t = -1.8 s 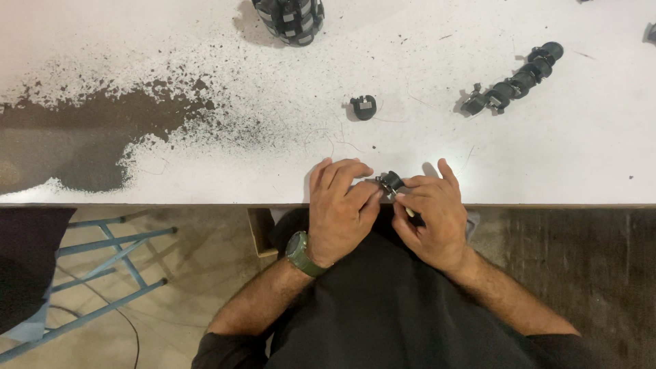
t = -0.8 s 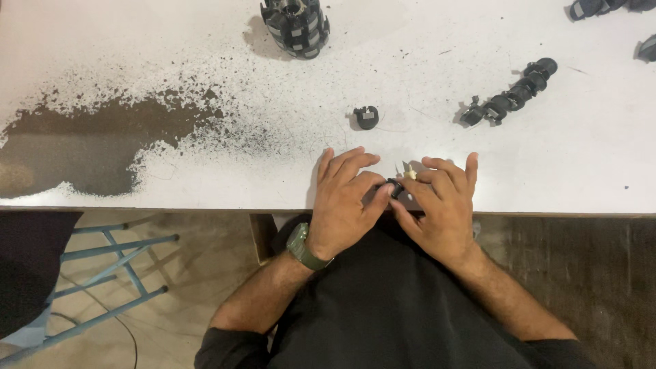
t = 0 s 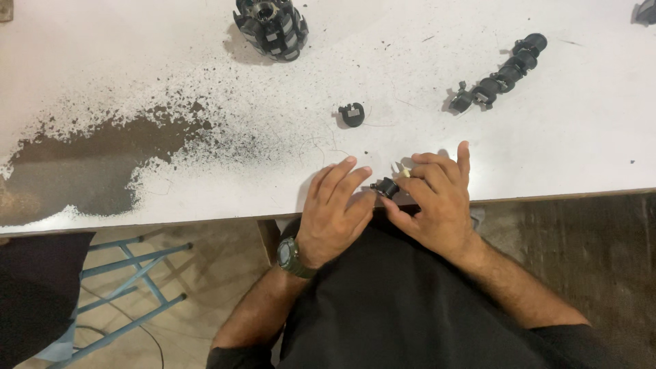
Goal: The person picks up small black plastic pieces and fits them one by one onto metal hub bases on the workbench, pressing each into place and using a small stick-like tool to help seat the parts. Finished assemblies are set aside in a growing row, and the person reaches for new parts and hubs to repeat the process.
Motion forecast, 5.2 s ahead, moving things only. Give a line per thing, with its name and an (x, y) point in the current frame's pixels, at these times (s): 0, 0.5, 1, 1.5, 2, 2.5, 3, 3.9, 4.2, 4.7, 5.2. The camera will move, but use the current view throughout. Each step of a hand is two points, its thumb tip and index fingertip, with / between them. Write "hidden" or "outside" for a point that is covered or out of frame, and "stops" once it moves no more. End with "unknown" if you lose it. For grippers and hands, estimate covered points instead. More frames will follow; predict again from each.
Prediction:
small blade tool with cream taped handle: (404, 170) (403, 169) (405, 217) (467, 151) (400, 163) (402, 165) (409, 204) (403, 209) (401, 216) (417, 174) (402, 165)
small black plastic bobbin: (386, 188) (385, 190) (391, 192) outside stops
small black plastic bobbin: (352, 115) (352, 115) (352, 115) (352, 115) (372, 183) (383, 182) stops
left hand: (370, 200)/(368, 195) (367, 196)/(362, 189) (377, 201)/(369, 199) (364, 133)/(330, 136) (385, 190)/(367, 176) (375, 192)/(368, 189) (379, 198)/(372, 184) (370, 192)/(371, 186) (370, 195)/(370, 189) (366, 189)/(364, 174) (370, 182)/(369, 176)
right hand: (387, 201)/(396, 180) (389, 206)/(397, 183) (396, 212)/(399, 204) (462, 159)/(470, 150) (391, 198)/(388, 172) (384, 198)/(392, 172) (405, 205)/(409, 195) (393, 204)/(394, 197) (391, 204)/(391, 202) (407, 186)/(401, 178) (390, 196)/(392, 175)

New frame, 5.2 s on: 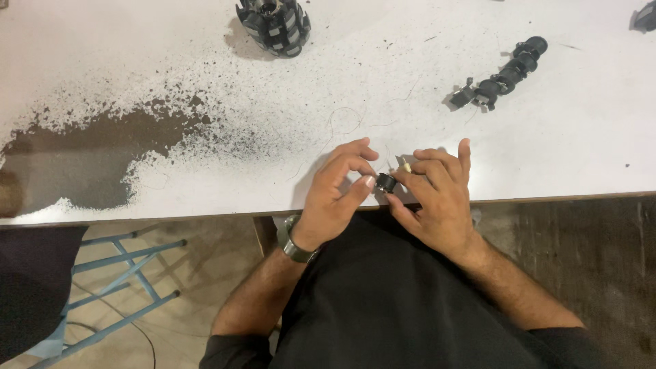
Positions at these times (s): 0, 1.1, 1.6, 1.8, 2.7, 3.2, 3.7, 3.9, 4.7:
small blade tool with cream taped handle: (405, 165) (406, 172) (401, 213) (402, 212) (421, 201) (467, 112) outside (430, 60) (396, 25)
small black plastic bobbin: (385, 182) (389, 187) (384, 188) (383, 190) (404, 182) (304, 158) (192, 131) stops
row of black plastic bobbins: (503, 78) (503, 78) (503, 78) (503, 78) (503, 78) (519, 59) outside outside outside
left hand: (372, 181)/(372, 175) (366, 193)/(363, 186) (368, 196)/(361, 193) (369, 198)/(365, 194) (388, 195)/(385, 188) (344, 142)/(330, 116) (399, 173)/(391, 112) (382, 205)/(385, 156) (299, 223)/(287, 189)
right hand: (392, 196)/(395, 174) (390, 203)/(397, 183) (391, 211)/(394, 201) (392, 207)/(394, 197) (412, 198)/(409, 187) (475, 112)/(477, 103) outside (436, 55)/(445, 45) (383, 20)/outside

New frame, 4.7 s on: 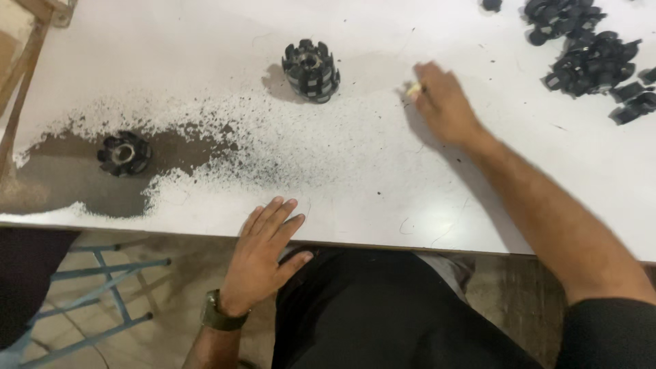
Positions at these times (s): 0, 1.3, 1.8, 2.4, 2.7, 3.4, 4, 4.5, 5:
small blade tool with cream taped handle: (414, 90) (421, 204) (446, 206) (410, 224) (415, 228) (411, 237) stops
black stator with metal hub: (309, 63) (320, 136) (365, 204) (377, 222) (384, 221) (385, 225) (387, 224) stops
black stator with metal hub: (314, 79) (325, 148) (318, 140) stops
black stator with metal hub: (318, 92) (322, 156) hidden hidden hidden hidden hidden hidden hidden
left hand: (307, 253)/(299, 219) (337, 170)/(327, 105) (376, 228)/(370, 159) (369, 211)/(359, 207) (388, 226)/(385, 208) (389, 235)/(388, 225) (389, 228)/(384, 220) (391, 234)/(391, 225) (391, 226)/(387, 218)
right hand: (404, 85)/(407, 60) (419, 212)/(422, 213) (442, 212)/(459, 205) (404, 225)/(413, 216) (408, 228)/(417, 219) (402, 234)/(406, 226) (409, 235)/(417, 224) (406, 233)/(411, 227) (409, 236)/(416, 226)

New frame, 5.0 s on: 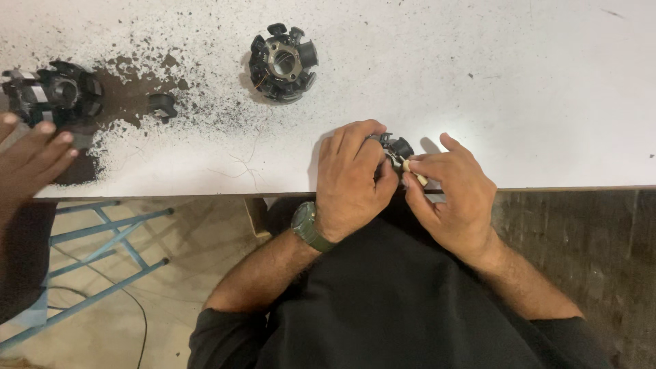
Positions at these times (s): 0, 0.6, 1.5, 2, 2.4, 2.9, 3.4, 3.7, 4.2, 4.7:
small blade tool with cream taped handle: (414, 172) (423, 167) (416, 165) (408, 174) (407, 173) (405, 172) (410, 168) (480, 121) (429, 147) (477, 139)
black stator with metal hub: (386, 159) (384, 163) (382, 167) (385, 166) (385, 167) (388, 165) (388, 163) (481, 87) (521, 57) (521, 57)
black stator with metal hub: (282, 63) (282, 63) (282, 63) (282, 63) (282, 63) (282, 63) (282, 63) (291, 59) (346, 119) (368, 148)
black stator with metal hub: hidden hidden hidden hidden hidden hidden hidden hidden (349, 138) (299, 101)
left hand: (386, 164)/(381, 156) (379, 158)/(372, 139) (370, 162)/(374, 151) (373, 154)/(374, 143) (367, 161)/(370, 149) (373, 164)/(373, 150) (366, 154)/(363, 145) (314, 93)/outside (373, 146)/(347, 77) (389, 175)/(369, 108)
right hand: (408, 174)/(415, 164) (417, 165)/(424, 161) (403, 161)/(410, 154) (395, 170)/(403, 163) (396, 169)/(402, 165) (394, 167)/(401, 163) (400, 162)/(404, 158) (475, 120)/(491, 116) (428, 153)/(441, 146) (473, 146)/(497, 136)

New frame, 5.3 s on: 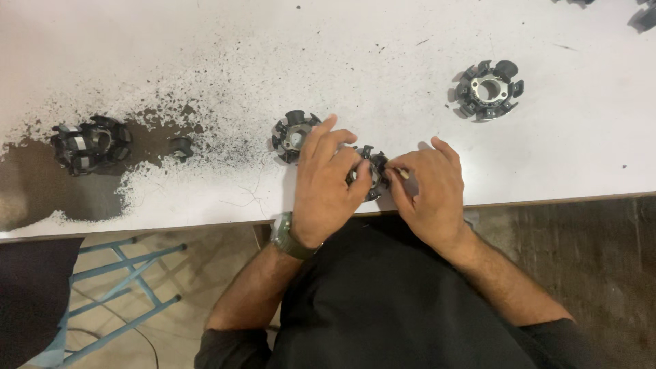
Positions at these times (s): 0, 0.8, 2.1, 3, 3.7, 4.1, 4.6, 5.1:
small blade tool with cream taped handle: (402, 172) (401, 171) (395, 182) (394, 182) (400, 167) (401, 167) (414, 157) (409, 161)
left hand: (364, 165)/(357, 164) (348, 179)/(341, 170) (368, 179)/(366, 170) (369, 173)/(364, 169) (366, 169)/(358, 159) (365, 166)/(363, 153) (370, 184)/(369, 166) (356, 179)/(357, 172)
right hand: (391, 170)/(393, 166) (392, 170)/(396, 166) (388, 182)/(387, 171) (390, 178)/(388, 171) (391, 167)/(398, 157) (391, 169)/(399, 158) (412, 163)/(424, 151) (405, 169)/(419, 155)

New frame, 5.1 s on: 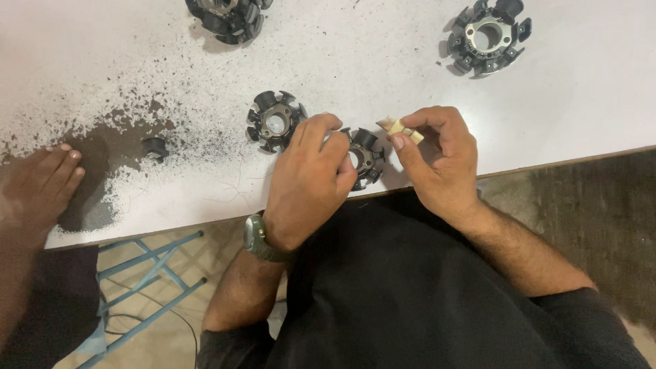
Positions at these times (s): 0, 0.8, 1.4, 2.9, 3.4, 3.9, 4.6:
small blade tool with cream taped handle: (399, 129) (389, 147) (384, 164) (455, 91) (409, 152) (394, 167) (398, 169)
black stator with metal hub: (359, 158) (353, 159) (357, 160) (442, 88) stops
black stator with metal hub: (276, 122) (276, 122) (276, 122) (301, 115) (359, 161) stops
left hand: (341, 157)/(340, 149) (339, 159)/(340, 146) (346, 154)/(342, 144) (333, 131)/(281, 70) (365, 175)/(358, 151) (363, 163)/(355, 153) (359, 162)/(356, 157)
right hand: (396, 139)/(410, 121) (377, 147)/(379, 136) (373, 161)/(373, 153) (451, 93)/(459, 85) (409, 155)/(416, 147) (386, 166)/(383, 156) (385, 163)/(384, 155)

